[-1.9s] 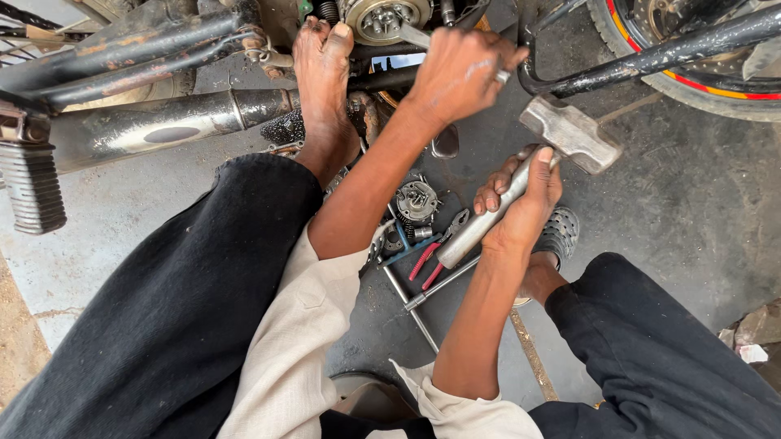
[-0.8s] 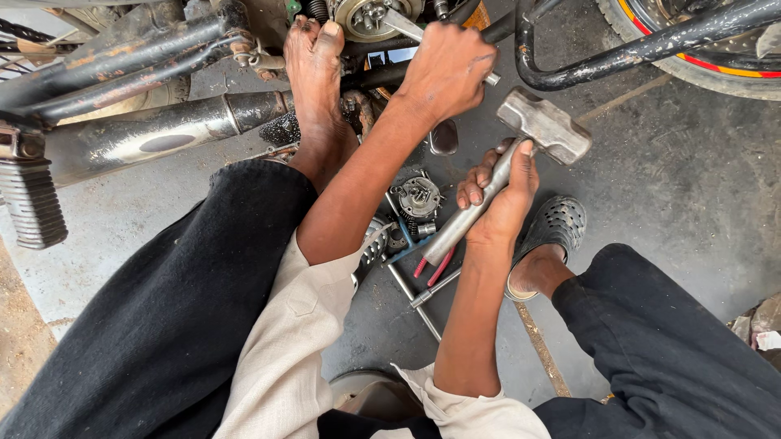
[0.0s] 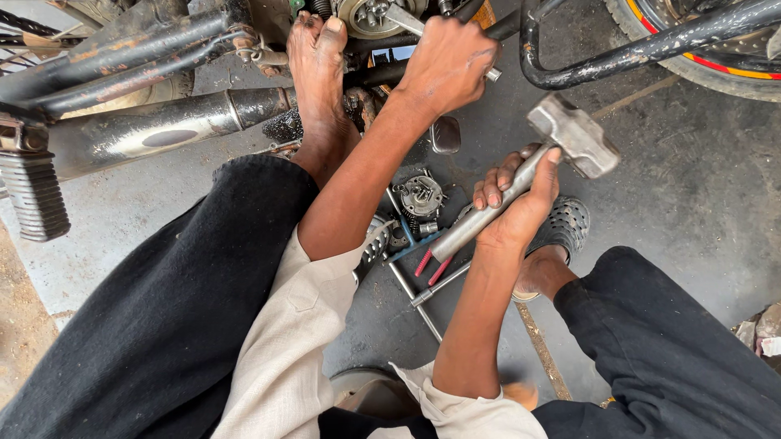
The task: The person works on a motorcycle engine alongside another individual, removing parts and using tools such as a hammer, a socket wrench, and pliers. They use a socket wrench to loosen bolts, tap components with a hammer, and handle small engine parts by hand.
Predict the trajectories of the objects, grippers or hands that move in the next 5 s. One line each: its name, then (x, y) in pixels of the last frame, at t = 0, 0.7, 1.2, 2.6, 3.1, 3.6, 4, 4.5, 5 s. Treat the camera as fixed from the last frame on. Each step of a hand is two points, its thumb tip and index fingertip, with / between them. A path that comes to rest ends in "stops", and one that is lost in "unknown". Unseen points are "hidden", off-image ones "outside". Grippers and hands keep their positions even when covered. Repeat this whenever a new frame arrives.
steel hammer with metal handle: (530, 174) (507, 161) (495, 167) (494, 189) (489, 220) (494, 213) (480, 216) (482, 226) (482, 226)
flat steel chisel: (439, 41) (438, 46) (443, 56) (439, 116) hidden hidden hidden (387, 249) (370, 284)
short steel socket: (428, 228) (428, 228) (428, 228) (428, 228) (428, 228) (428, 228) (428, 228) (428, 228) (412, 236)
left hand: (474, 69)/(471, 66) (477, 69)/(470, 70) (468, 84)/(465, 86) (458, 114)/(467, 96) unknown
right hand: (563, 152)/(527, 156) (536, 141)/(507, 148) (528, 143)/(496, 151) (496, 183)/(491, 191) (479, 231)/(480, 227) (496, 230)/(500, 225) (471, 253)/(483, 245) (446, 251)/(452, 243) (397, 246)/(418, 233)

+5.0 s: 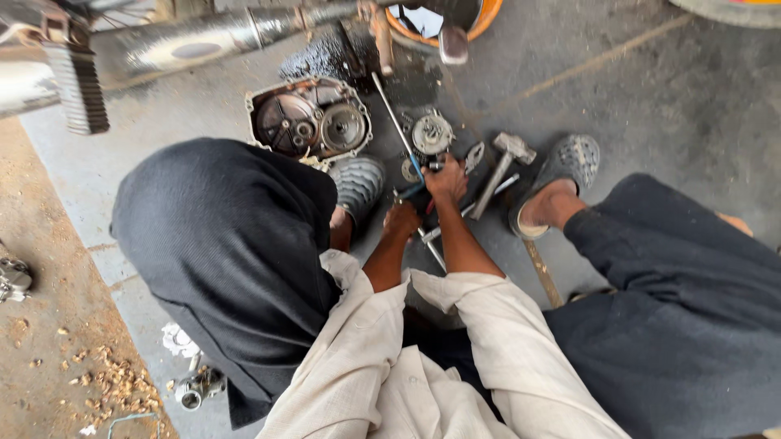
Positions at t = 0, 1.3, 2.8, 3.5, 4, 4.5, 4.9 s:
short steel socket: (434, 165) outside outside outside outside outside outside
left hand: (417, 206)/(408, 201) outside outside outside outside outside outside
right hand: (422, 169)/(441, 156) outside outside outside outside outside outside

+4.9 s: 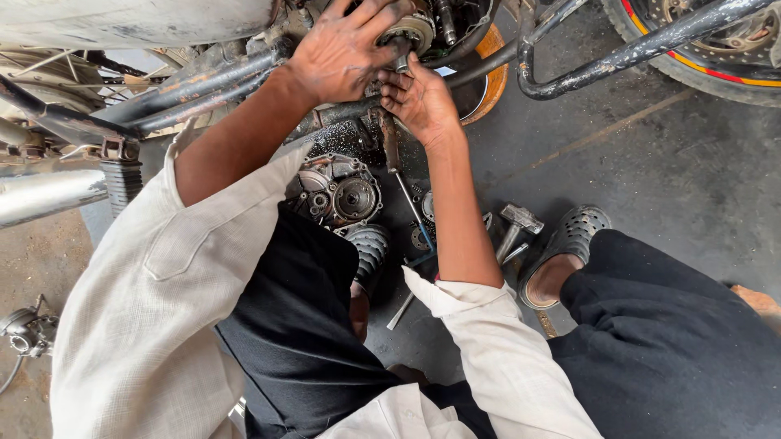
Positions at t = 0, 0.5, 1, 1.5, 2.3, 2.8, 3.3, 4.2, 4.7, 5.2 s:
steel hammer with metal handle: (512, 233) (512, 233) (512, 233) (517, 229) (473, 155) (377, 119) (380, 133) (397, 131) (379, 123) (388, 136)
left hand: (378, 70)/(395, 47) (386, 73)/(398, 53) (393, 74)/(409, 60) (385, 51)/(397, 47) (385, 49)/(408, 48) (386, 52)/(403, 45) (384, 48)/(407, 46) (382, 57)/(410, 50) (383, 64)/(405, 60) (387, 50)/(408, 46)
right hand: (415, 53)/(396, 66) (413, 57)/(399, 77) (560, 176)/(554, 184) (505, 228)/(526, 237) (466, 135)/(477, 131) (368, 105)/(373, 108) (373, 118)/(381, 120) (396, 113)/(403, 118) (369, 105)/(376, 112) (389, 120)/(396, 117)

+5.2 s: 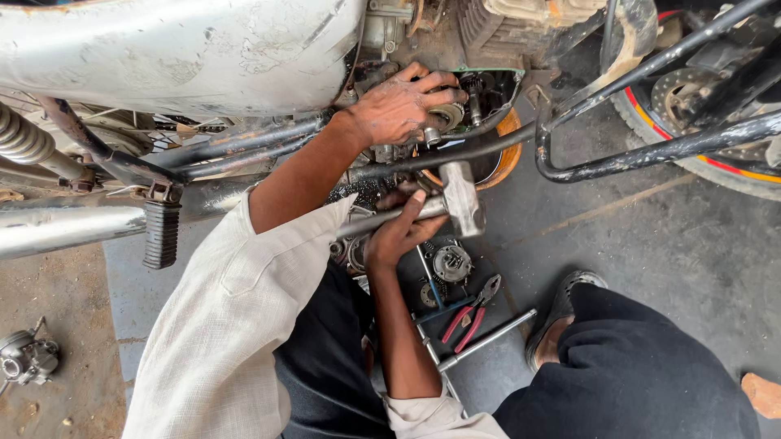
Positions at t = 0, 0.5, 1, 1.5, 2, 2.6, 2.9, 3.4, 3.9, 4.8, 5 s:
steel hammer with metal handle: (425, 209) (434, 199) (416, 202) (412, 188) (416, 209) (427, 228) (546, 253) (521, 276) (514, 276) stops
left hand: (422, 129)/(441, 128) (425, 136)/(440, 131) (424, 134)/(443, 129) (414, 133)/(439, 127) (401, 119)/(460, 92) (404, 125)/(454, 107) (401, 127)/(447, 118) (422, 136)/(445, 130) (416, 115)/(444, 93) stops
right hand: (421, 190)/(426, 188) (427, 175)/(423, 187) (397, 179)/(400, 192) (389, 174)/(398, 180) (400, 186)/(410, 191) (417, 207)/(418, 208) (534, 235)/(545, 240) (507, 270)/(531, 272) (433, 117)/(410, 132) (437, 117)/(414, 130) (436, 117)/(421, 136)

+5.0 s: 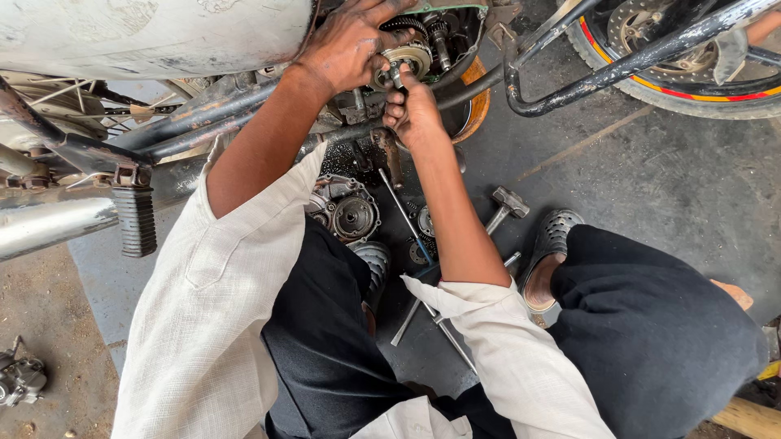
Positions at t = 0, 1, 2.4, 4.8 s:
left hand: (384, 60)/(412, 37) (377, 55)/(411, 34) (382, 61)/(417, 36) (366, 101)/(384, 69)
right hand: (406, 66)/(394, 87) (396, 64)/(388, 85) (405, 65)/(401, 91) (439, 305)/(464, 310)

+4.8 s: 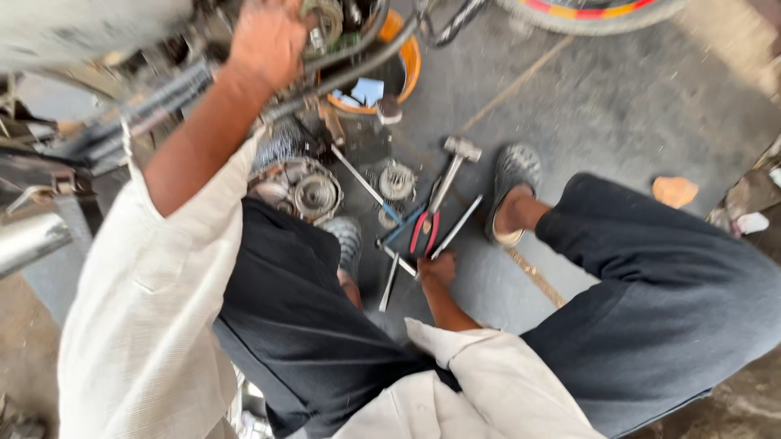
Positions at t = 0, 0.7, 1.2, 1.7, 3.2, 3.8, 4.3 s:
short steel socket: (317, 40) (317, 40) (317, 40) (317, 40) (320, 17) (318, 8) (322, 18)
chrome T-handle socket wrench: (425, 266) (421, 223) (367, 185) (345, 110) (353, 89) (370, 77) (391, 124)
left hand: (297, 54)/(307, 19) (274, 42)/(293, 12) (284, 18)/outside outside outside outside outside
right hand: (419, 256)/(443, 256) (442, 189)/(436, 192) (396, 176)/(386, 150) (388, 165)/(373, 144) (402, 167)/(394, 113) (403, 188)/(388, 128) (431, 171)/(397, 190)

